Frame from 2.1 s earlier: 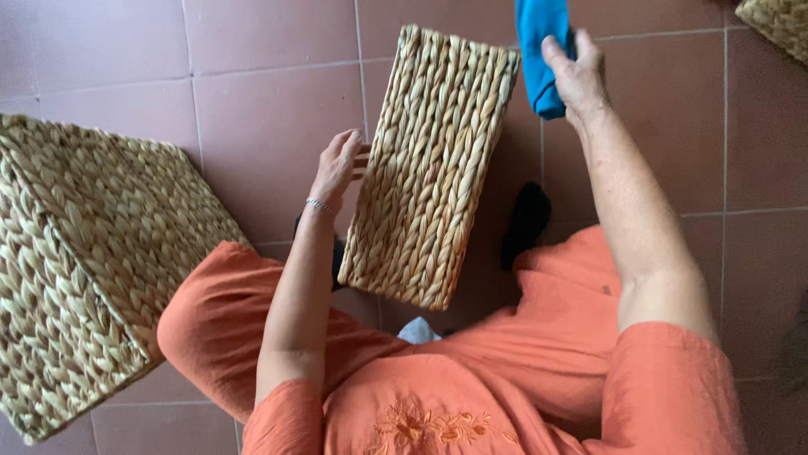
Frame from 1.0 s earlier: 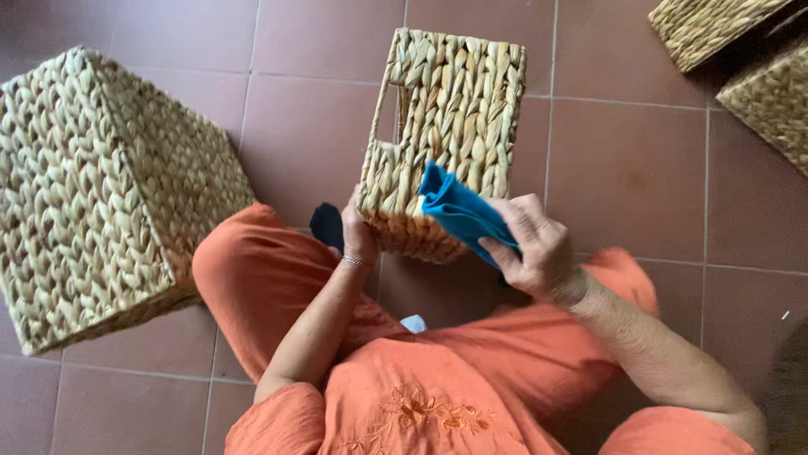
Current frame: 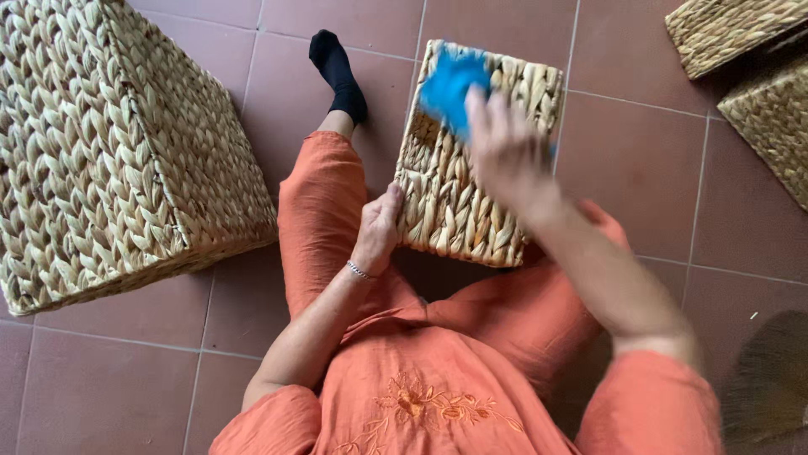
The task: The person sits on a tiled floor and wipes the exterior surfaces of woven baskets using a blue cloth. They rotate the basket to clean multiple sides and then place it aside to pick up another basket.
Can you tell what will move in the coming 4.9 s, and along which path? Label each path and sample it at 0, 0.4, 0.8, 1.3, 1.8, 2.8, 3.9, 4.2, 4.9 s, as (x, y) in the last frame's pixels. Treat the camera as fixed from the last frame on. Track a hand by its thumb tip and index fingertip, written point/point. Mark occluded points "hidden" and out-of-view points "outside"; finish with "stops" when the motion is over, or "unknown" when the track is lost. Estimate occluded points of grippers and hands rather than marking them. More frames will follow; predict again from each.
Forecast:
small woven basket with handle slots: (477, 154) (480, 154) (473, 165) (480, 154) (469, 145) (473, 147) (457, 147) (470, 130) (460, 166)
blue cloth: (457, 91) (439, 196) (460, 63) (468, 122) (429, 199) (457, 131) (509, 29) (400, 220) (517, 80)
left hand: (392, 187)/(410, 208) (394, 194)/(408, 216) (384, 197)/(402, 225) (400, 198)/(409, 222) (387, 172)/(405, 194) (389, 162)/(399, 185) (382, 156)/(393, 182) (379, 147)/(390, 173) (372, 189)/(377, 212)
right hand: (467, 126)/(475, 89) (483, 201)/(474, 176) (471, 101)/(483, 72) (503, 141)/(505, 108) (464, 225)/(451, 188) (494, 144)/(490, 121) (515, 66)/(535, 30) (439, 238)/(415, 204) (526, 68)/(530, 70)

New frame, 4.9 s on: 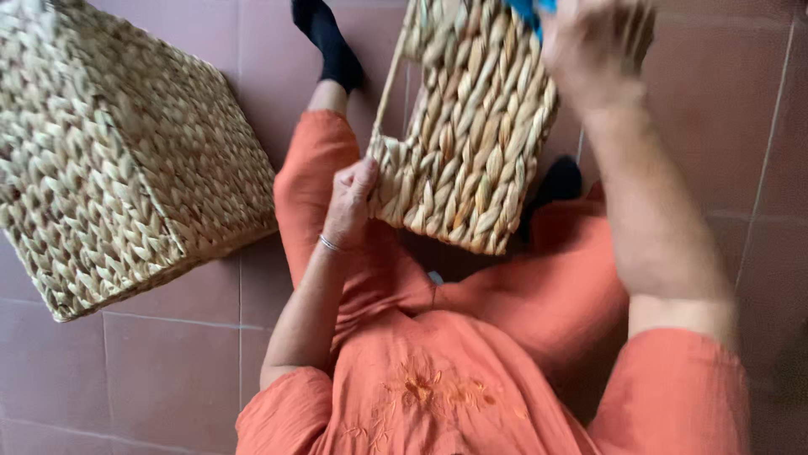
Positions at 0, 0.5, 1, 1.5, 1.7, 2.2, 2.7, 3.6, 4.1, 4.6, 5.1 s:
small woven basket with handle slots: (467, 126) (484, 88) (474, 100) (468, 102) (470, 100) (478, 89) (479, 94) (484, 95) (467, 119) (475, 101) (458, 122)
blue cloth: (528, 11) (416, 144) (441, 39) outside outside (425, 106) (410, 104) (410, 179) (529, 15) (426, 205) (568, 9)
left hand: (371, 162)/(380, 187) (385, 132)/(401, 147) (373, 120)/(394, 146) (387, 124)/(407, 142) (384, 122)/(409, 135) (384, 118)/(404, 135) (381, 128)/(393, 133) (366, 148)/(381, 141) (366, 160)/(384, 179) (368, 154)/(383, 170) (351, 101)/(387, 110)
right hand: outside (463, 146)/(445, 118) (460, 74)/(458, 39) (512, 5)/outside outside (472, 113)/(452, 77) (449, 128)/(434, 108) (459, 203)/(438, 172) (530, 2)/outside (472, 219)/(456, 188) outside

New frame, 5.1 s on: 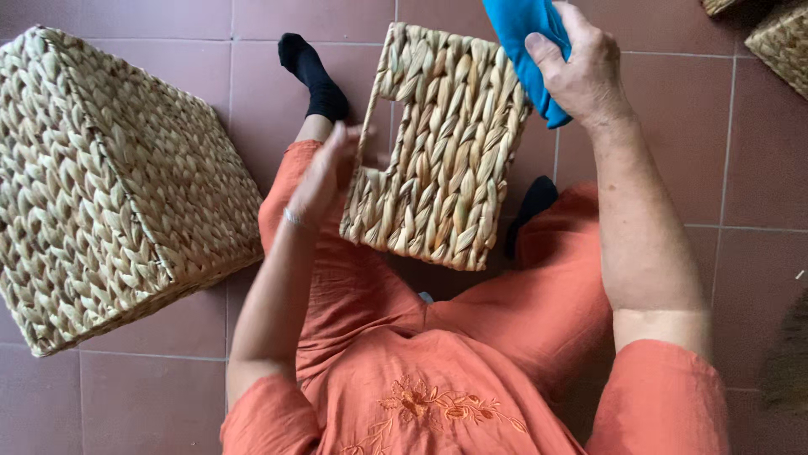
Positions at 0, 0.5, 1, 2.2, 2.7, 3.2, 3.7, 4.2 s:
small woven basket with handle slots: (437, 147) (461, 159) (464, 100) (473, 112) (460, 151) (447, 155) stops
blue cloth: (526, 48) (581, 54) (498, 173) (408, 206) (504, 87) (503, 110) (499, 112) (505, 104)
left hand: (337, 130)/(371, 137) (397, 67)/(419, 80) (399, 167)/(407, 181) (388, 184)/(403, 195) (378, 212)/(394, 222) (418, 104)/(399, 86) (431, 101)/(423, 82) (428, 100)/(417, 80)
right hand: (537, 40)/outside (601, 39)/(585, 37) (504, 170)/(496, 152) (438, 217)/(418, 202) (513, 104)/(522, 69) (506, 125)/(521, 92) (502, 129)/(518, 96) (508, 121)/(519, 85)

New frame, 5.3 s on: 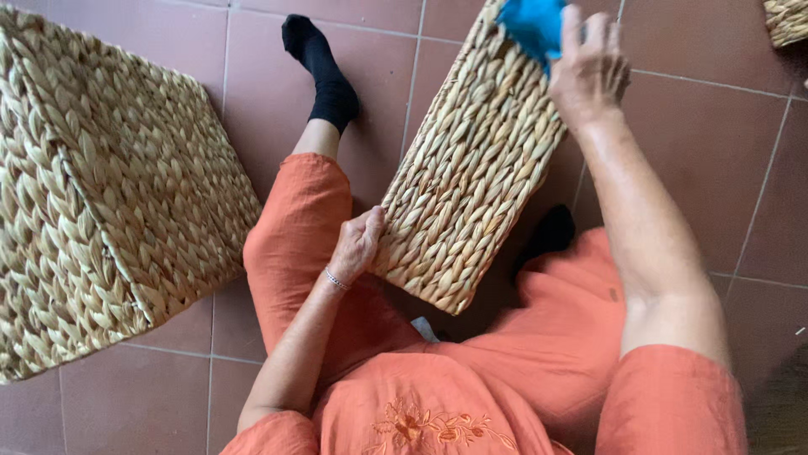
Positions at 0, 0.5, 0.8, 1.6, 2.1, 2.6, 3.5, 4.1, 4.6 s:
small woven basket with handle slots: (480, 158) (479, 140) (471, 153) (473, 152) (473, 138) (457, 151) (460, 147) (475, 142) (474, 146)
blue cloth: (534, 25) (380, 274) (540, 65) (490, 111) (374, 252) (546, 13) (553, 68) (419, 185) (395, 175)
left hand: (377, 214)/(385, 217) (355, 188)/(359, 202) (349, 191)/(356, 202) (347, 185)/(353, 207) (338, 189)/(345, 213) (343, 197)/(349, 220) (337, 176)/(351, 195) (346, 178)/(361, 194) (327, 181)/(358, 200)
right hand: (558, 51)/(567, 17) (414, 274)/(397, 259) (555, 91)/(563, 64) (524, 123)/(520, 103) (407, 264)/(397, 246) (554, 31)/outside (561, 88)/(575, 57) (458, 193)/(454, 194) (433, 197)/(426, 190)

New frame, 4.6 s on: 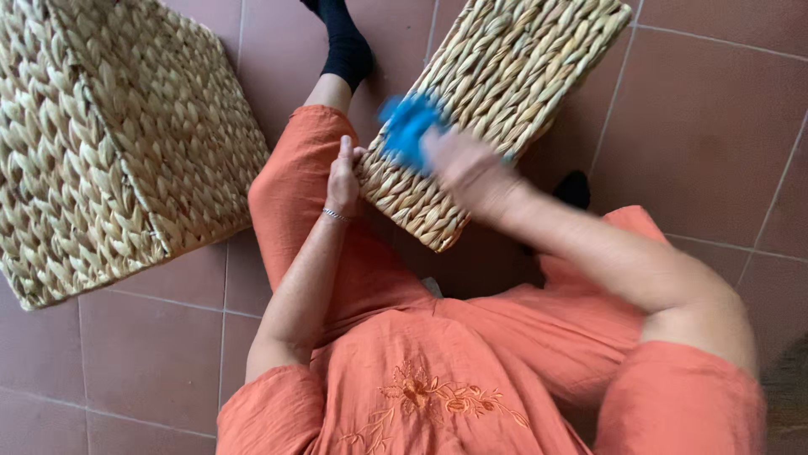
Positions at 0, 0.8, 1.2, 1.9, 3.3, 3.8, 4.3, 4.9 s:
small woven basket with handle slots: (492, 107) (482, 115) (478, 111) (474, 116) (468, 99) (486, 86) (486, 100) (471, 94)
blue cloth: (412, 130) (508, 38) (397, 214) (628, 21) (437, 232) (400, 186) (456, 30) outside
left hand: (342, 140)/(372, 161) (351, 154)/(360, 176) (348, 151)/(355, 173) (421, 71)/(418, 71) (340, 160)/(359, 154) (383, 146)/(394, 144) (373, 127)/(383, 145) (370, 132)/(384, 148)
right hand: (449, 154)/(442, 147) (528, 62)/(529, 51) (431, 214)/(428, 203) (645, 13)/(638, 7) (487, 252)/(467, 213) (450, 212)/(415, 188) (492, 78)/(483, 40) outside

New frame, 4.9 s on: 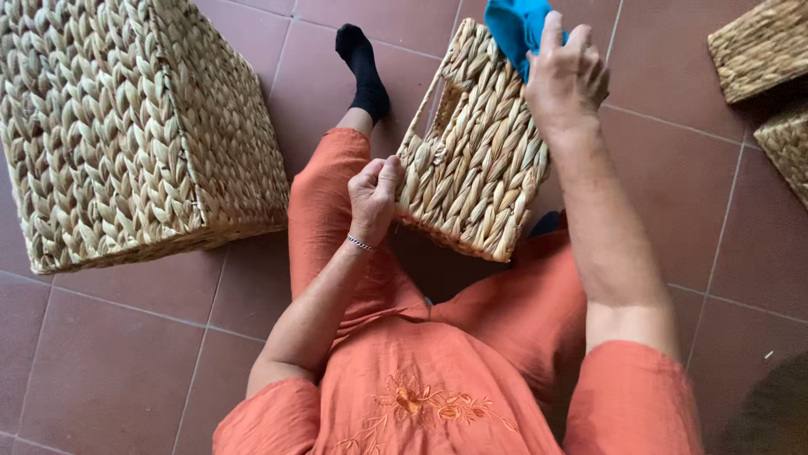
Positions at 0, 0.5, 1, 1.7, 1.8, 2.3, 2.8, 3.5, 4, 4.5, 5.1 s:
small woven basket with handle slots: (477, 142) (496, 133) (484, 146) (470, 143) (456, 139) (384, 123) (463, 135) (492, 198) stops
blue cloth: (518, 28) (434, 198) (477, 96) (546, 61) (590, 86) (508, 210) (610, 164) (597, 200) (473, 180) (451, 155) (611, 154)
left hand: (391, 163)/(400, 179) (403, 164)/(411, 169) (398, 166)/(407, 180) (380, 169)/(391, 182) (362, 158)/(369, 176) (246, 140)/(277, 122) (329, 168)/(351, 160) (393, 198)/(404, 195) (394, 204)/(396, 195) stops
right hand: (532, 46)/(557, 5) (482, 216)/(464, 189) (492, 127)/(492, 101) (560, 46)/(577, 36) (614, 59)/(613, 53) (525, 191)/(504, 187) (620, 162)/(606, 168) (593, 191)/(626, 191) (484, 199)/(484, 191) (454, 169)/(460, 154) (606, 150)/(642, 141)

